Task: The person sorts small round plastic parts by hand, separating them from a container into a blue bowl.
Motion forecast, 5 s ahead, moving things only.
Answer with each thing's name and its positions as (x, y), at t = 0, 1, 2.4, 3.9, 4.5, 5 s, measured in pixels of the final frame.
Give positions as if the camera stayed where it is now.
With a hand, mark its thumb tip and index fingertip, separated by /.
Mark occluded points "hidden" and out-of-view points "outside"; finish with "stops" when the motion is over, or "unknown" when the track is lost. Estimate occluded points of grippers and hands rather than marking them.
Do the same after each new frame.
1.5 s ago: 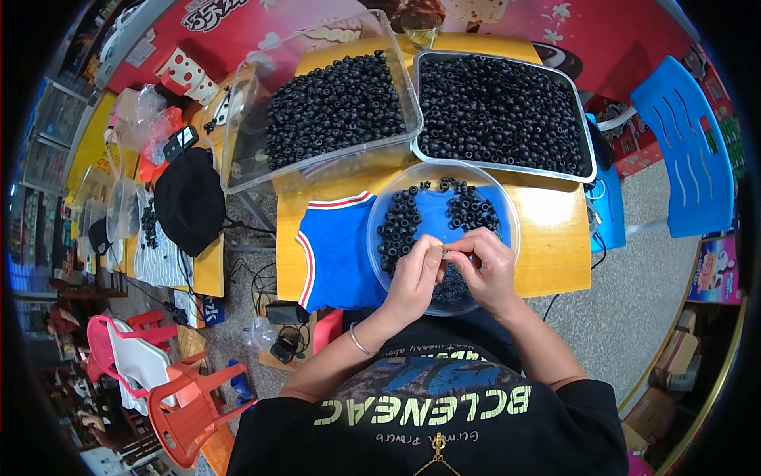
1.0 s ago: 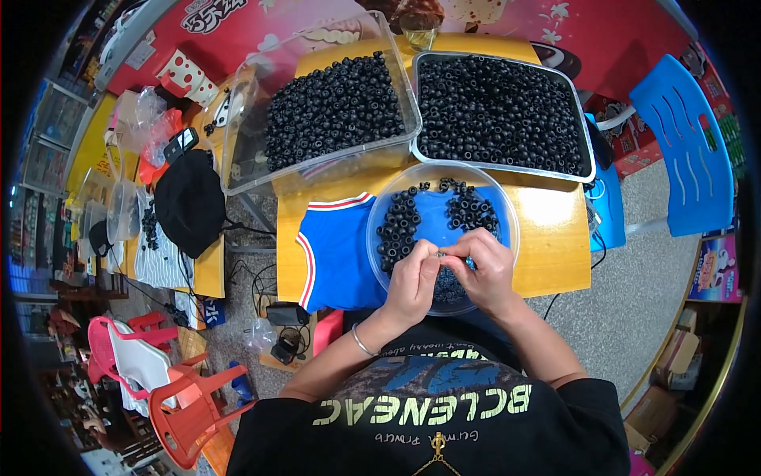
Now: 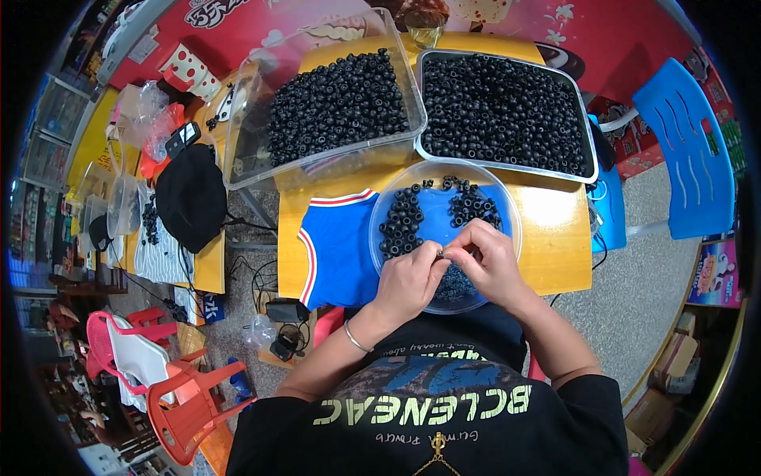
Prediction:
black plastic ring bead: (441, 252) hidden (436, 256) (436, 251) (430, 247) (425, 246)
left hand: (451, 256)/(441, 254) (440, 245)/(438, 267) (434, 247)/(447, 241) (429, 243)/(437, 240) (424, 240)/(435, 234) (419, 240)/(431, 232)
right hand: (450, 251)/(457, 247) (448, 263)/(458, 250) (483, 237)/(488, 229) (454, 244)/(465, 238) (460, 209)/(456, 203) (454, 214)/(446, 209)

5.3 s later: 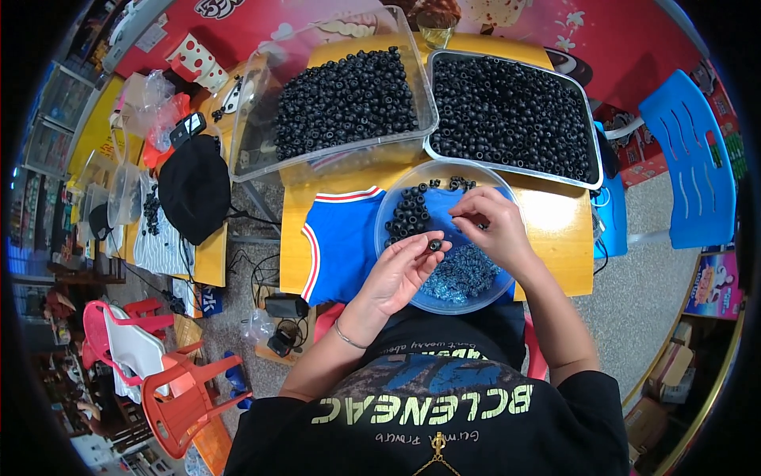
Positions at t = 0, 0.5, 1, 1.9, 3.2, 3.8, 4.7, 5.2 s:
black plastic ring bead: (435, 245) (444, 253) (446, 254) (447, 270) hidden hidden hidden hidden
black plastic ring bead: hidden hidden hidden hidden hidden (445, 222) (451, 239) (454, 250)
left hand: (426, 239)/(440, 230) (432, 244)/(444, 237) (436, 249)/(445, 240) (443, 263)/(442, 238) (457, 191)/(459, 187) (458, 225)/(461, 213) (486, 234)/(489, 224) (446, 239)/(448, 239)
right hand: (463, 219)/(458, 212) (457, 258)/(460, 248) (454, 262)/(462, 252) (443, 279)/(445, 259) (465, 238)/(467, 235) (479, 223)/(482, 218) (513, 227)/(515, 219) (463, 260)/(469, 252)

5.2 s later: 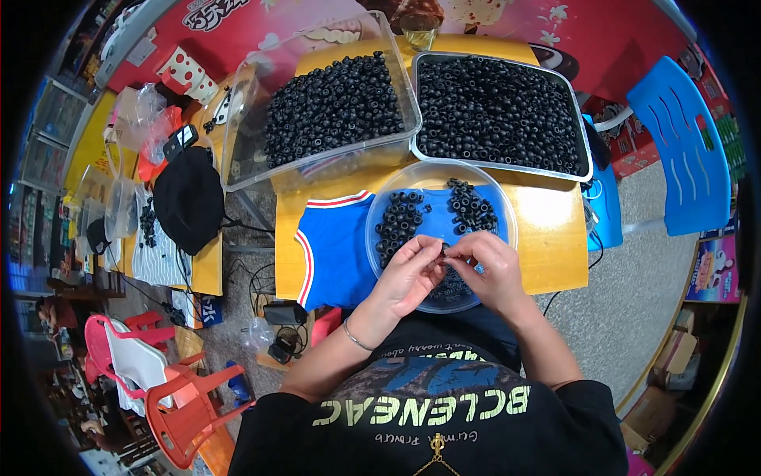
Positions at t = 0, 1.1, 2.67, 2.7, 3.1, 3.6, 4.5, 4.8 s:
black plastic ring bead: (445, 249) (428, 252) (432, 250) (432, 251) (435, 254) (434, 255) hidden hidden
left hand: (436, 238)/(439, 239) (423, 249)/(430, 236) (423, 246)/(434, 234) (422, 247)/(433, 235) (426, 251)/(431, 240) (427, 250)/(433, 241) (419, 233)/(415, 210) (369, 151)/(367, 148)
right hand: (454, 258)/(459, 250) (449, 223)/(440, 210) (454, 253)/(456, 244) (454, 254)/(456, 244) (449, 262)/(454, 252) (449, 266)/(452, 258) (444, 269)/(437, 242) (445, 219)/(437, 203)

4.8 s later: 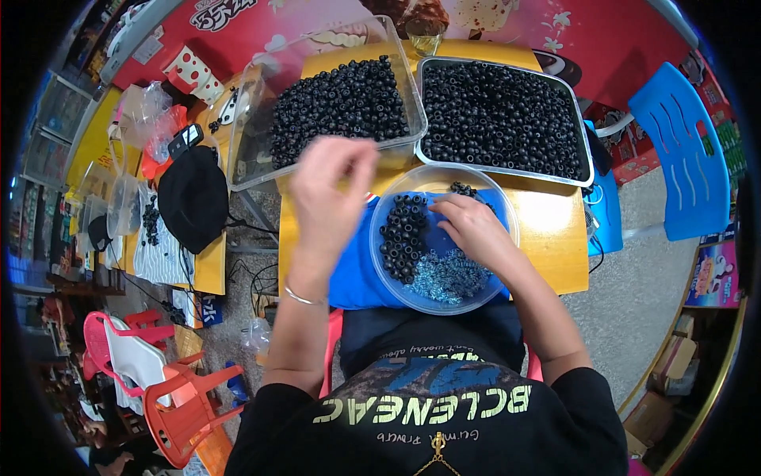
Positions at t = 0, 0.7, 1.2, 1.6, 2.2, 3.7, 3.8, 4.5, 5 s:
black plastic ring bead: hidden hidden (420, 221) (413, 235) (419, 238) (428, 255) (427, 254) (434, 259) (435, 262)
left hand: (376, 153)/(374, 150) (429, 234)/(433, 220) (419, 216)/(424, 211) (406, 232)/(412, 222) (414, 236)/(418, 226) (423, 252)/(434, 240) (420, 251)/(433, 239) (423, 254)/(433, 244) (426, 256)/(434, 247)
right hand: (448, 222)/(440, 206) (458, 228)/(455, 220) (446, 246)/(435, 244) (445, 250)/(434, 249) (442, 252)/(441, 247) (463, 255)/(454, 254) (462, 265)/(454, 266) (455, 268)/(450, 252) (453, 271)/(452, 261)

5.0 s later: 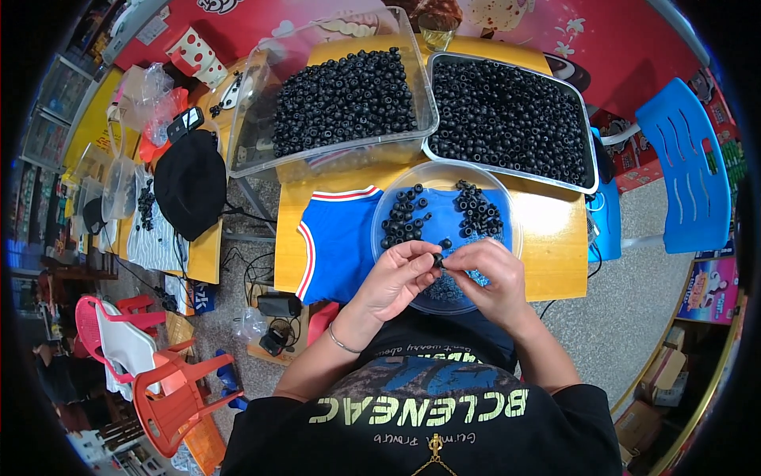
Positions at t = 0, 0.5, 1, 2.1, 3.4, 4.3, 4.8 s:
black plastic ring bead: (438, 261) (438, 261) (438, 278) hidden hidden hidden hidden
left hand: (429, 254)/(437, 245) (431, 257)/(440, 246) (437, 268)/(437, 232) (347, 131)/(340, 130) (431, 220)/(433, 210) (432, 243)/(441, 232) (436, 241)/(439, 234)
right hand: (455, 271)/(456, 260) (454, 274)/(455, 266) (452, 284)/(445, 265) (471, 255)/(467, 231) (435, 252)/(437, 248) (460, 245)/(459, 238) (471, 238)/(469, 231)

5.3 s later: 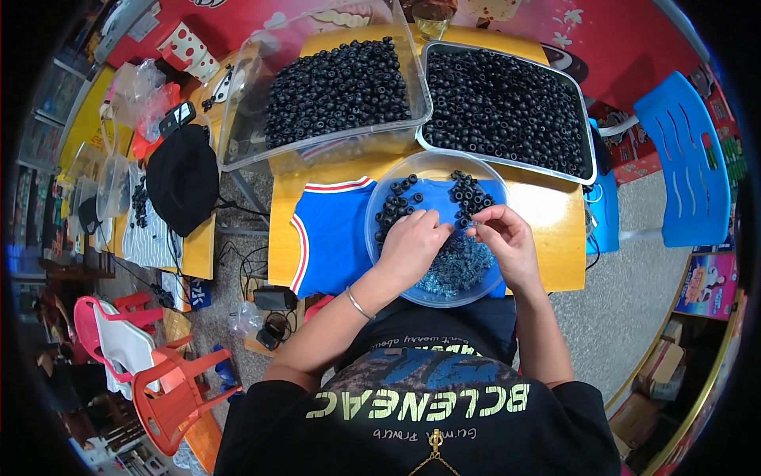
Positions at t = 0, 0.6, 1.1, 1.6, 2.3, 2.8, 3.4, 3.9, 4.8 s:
left hand: (440, 238)/(447, 228) (449, 227)/(458, 225) (457, 237)/(464, 228) (447, 225)/(456, 217) (440, 216)/(446, 210) (436, 228)/(444, 218) (438, 232)/(443, 226) (440, 235)/(448, 229) (357, 115)/(353, 103)
right hand: (481, 223)/(478, 215) (473, 234)/(471, 223) (477, 238)/(473, 225) (462, 240)/(470, 226) (462, 236)/(472, 226) (465, 243)/(465, 226) (458, 247)/(468, 238) (453, 257)/(463, 243) (467, 228)/(464, 220)

